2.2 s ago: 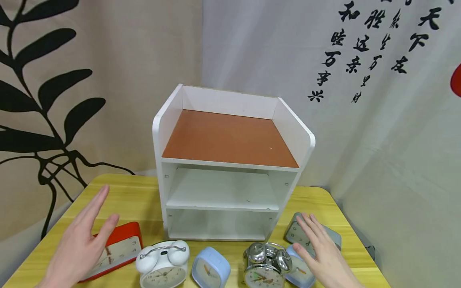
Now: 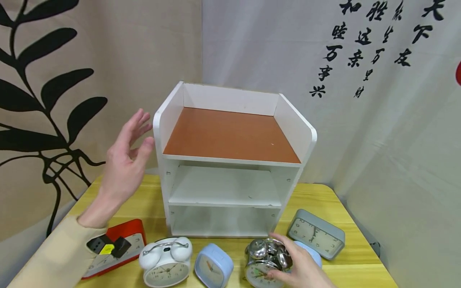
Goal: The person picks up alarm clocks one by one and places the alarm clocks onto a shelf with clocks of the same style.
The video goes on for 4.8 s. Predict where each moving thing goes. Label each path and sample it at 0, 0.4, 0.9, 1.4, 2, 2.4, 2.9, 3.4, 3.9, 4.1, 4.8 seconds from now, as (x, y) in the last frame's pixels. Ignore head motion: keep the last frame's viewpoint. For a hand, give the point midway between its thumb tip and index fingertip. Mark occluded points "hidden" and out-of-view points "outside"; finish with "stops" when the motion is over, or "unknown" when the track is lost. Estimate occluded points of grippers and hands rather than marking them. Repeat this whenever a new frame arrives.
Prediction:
silver twin-bell alarm clock: (267, 263) (265, 263) (263, 263) (261, 261) (262, 253) (261, 236) (248, 216) (236, 181) (227, 142) (222, 131) (199, 116)
left hand: (147, 124) (156, 116) stops
right hand: (262, 251) (259, 258) (258, 256) (257, 255) (259, 248) (259, 232) (249, 213) (237, 175) (228, 129) (223, 117) (197, 97)

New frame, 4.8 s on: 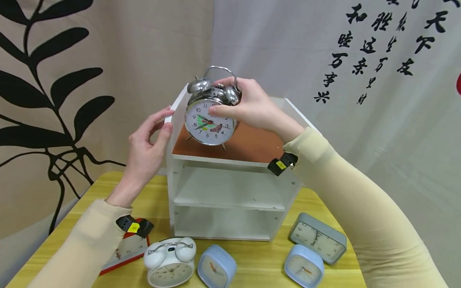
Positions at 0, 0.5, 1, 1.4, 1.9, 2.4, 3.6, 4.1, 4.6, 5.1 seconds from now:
left hand: (169, 118) (168, 118) (168, 118) (168, 118) (168, 119) (168, 119) (157, 125) (148, 154) (161, 194) (159, 214)
right hand: (209, 99) (200, 98) (199, 99) (200, 98) (200, 98) (201, 95) (253, 95) (298, 115) (306, 130) (306, 134)

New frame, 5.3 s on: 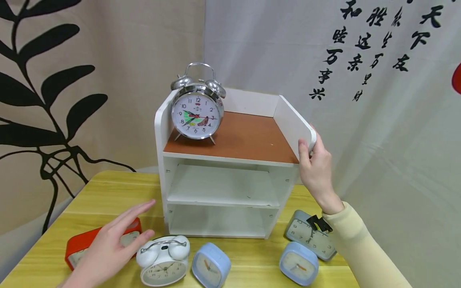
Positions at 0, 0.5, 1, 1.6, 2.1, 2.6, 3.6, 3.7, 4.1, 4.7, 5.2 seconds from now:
white twin-bell alarm clock: (164, 262) (164, 262) (164, 262) (164, 261) (164, 261) (164, 261) (156, 247) (157, 245) (169, 233) (193, 213) (226, 185)
left hand: (151, 216) (152, 230) (157, 242) (157, 247) (158, 248) (157, 250) (146, 242) (147, 241) (158, 230) (183, 212) (214, 184)
right hand: (297, 133) (297, 136) (296, 138) (295, 139) (295, 139) stops

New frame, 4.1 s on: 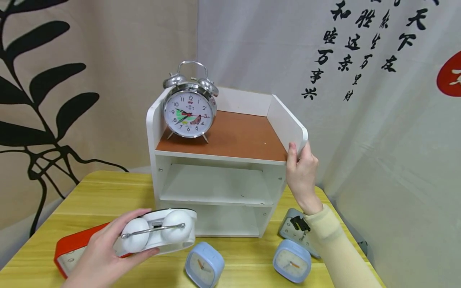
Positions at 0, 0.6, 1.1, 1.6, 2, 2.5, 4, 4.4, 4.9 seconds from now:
white twin-bell alarm clock: (161, 232) (185, 210) (217, 181) (243, 148) (259, 128) (263, 125) (267, 126) (266, 123) (270, 123)
left hand: (151, 230) (175, 210) (206, 182) (232, 145) (250, 121) (256, 113) (257, 105) stops

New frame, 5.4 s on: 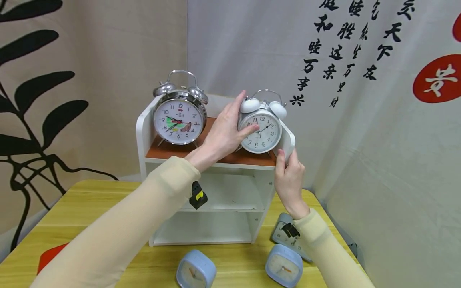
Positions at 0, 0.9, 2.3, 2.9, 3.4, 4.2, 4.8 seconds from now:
red rectangular alarm clock: (55, 254) (55, 254) (55, 254) (55, 254) (55, 254) (82, 261) (84, 260)
left hand: (247, 109) (235, 125) (118, 178) (110, 206) (99, 224) (93, 243) (91, 245)

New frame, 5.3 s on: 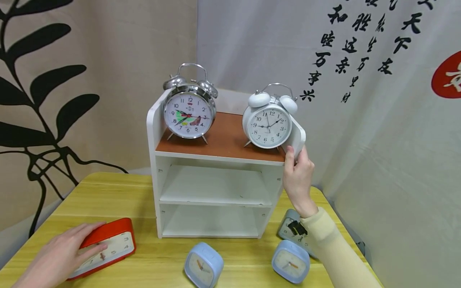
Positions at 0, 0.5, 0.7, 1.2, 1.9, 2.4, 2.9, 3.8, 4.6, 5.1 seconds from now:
red rectangular alarm clock: (97, 249) (99, 250) (100, 251) (112, 245) (137, 240) (168, 230) (191, 220) (205, 193) (208, 185) (206, 181)
left hand: (102, 236) (104, 240) (105, 242) (111, 244) (136, 240) (163, 229) (184, 218) (201, 192) (208, 183) (208, 174)

